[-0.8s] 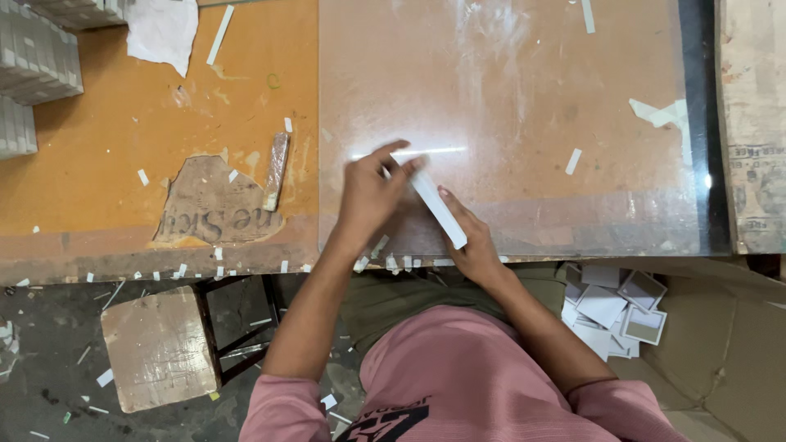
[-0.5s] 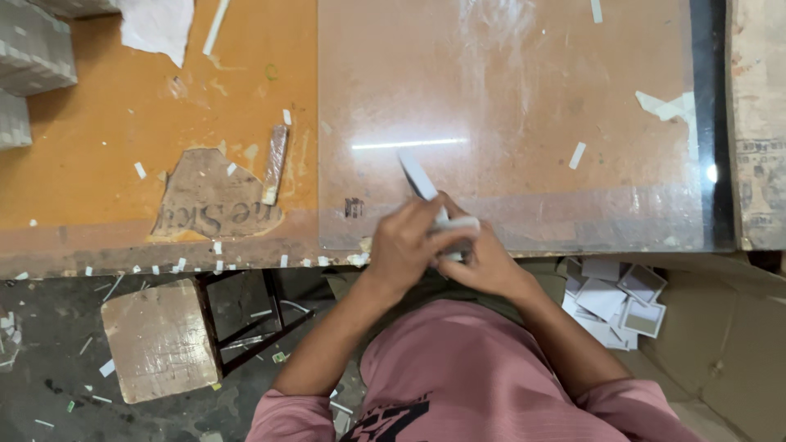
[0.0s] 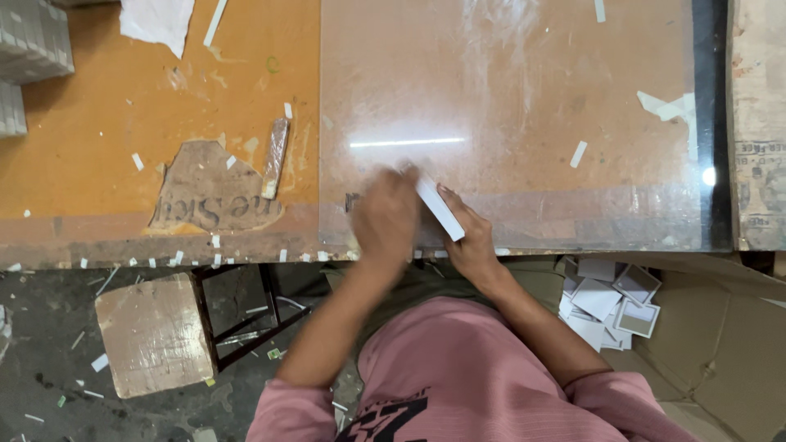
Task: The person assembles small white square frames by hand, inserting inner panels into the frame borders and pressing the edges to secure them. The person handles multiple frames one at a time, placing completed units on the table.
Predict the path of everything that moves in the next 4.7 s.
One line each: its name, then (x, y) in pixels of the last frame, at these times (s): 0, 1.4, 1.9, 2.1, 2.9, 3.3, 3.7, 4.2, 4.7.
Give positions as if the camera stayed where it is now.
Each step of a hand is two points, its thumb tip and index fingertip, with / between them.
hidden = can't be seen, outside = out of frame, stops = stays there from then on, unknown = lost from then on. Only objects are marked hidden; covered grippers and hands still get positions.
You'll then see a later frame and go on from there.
white square box frame: (438, 207) (437, 196) (432, 190) (452, 198) outside hidden hidden hidden hidden
white square frame with grey inner panel: hidden (514, 109) (514, 109) (514, 109) (506, 144) (474, 189) (458, 177) (452, 178) (453, 173)
small pale pressing stick: hidden (416, 204) (388, 211) (341, 229) (389, 210) (504, 216) (450, 157) (426, 149) (451, 199)
left hand: (415, 182)/(415, 167) (408, 220)/(411, 204) (438, 240)/(447, 227) (387, 244)/(400, 232) (377, 230)/(387, 196) (480, 228)/(502, 198) (436, 170)/(445, 140) (426, 165)/(432, 129) (434, 214)/(448, 183)
right hand: (446, 222)/(440, 194) (431, 246)/(470, 177) (430, 235)/(477, 173) (459, 245)/(494, 186) (465, 161)/(488, 123) (525, 205)/(481, 168) (463, 222)/(458, 189) (468, 211)/(460, 199) (478, 201)/(471, 184)

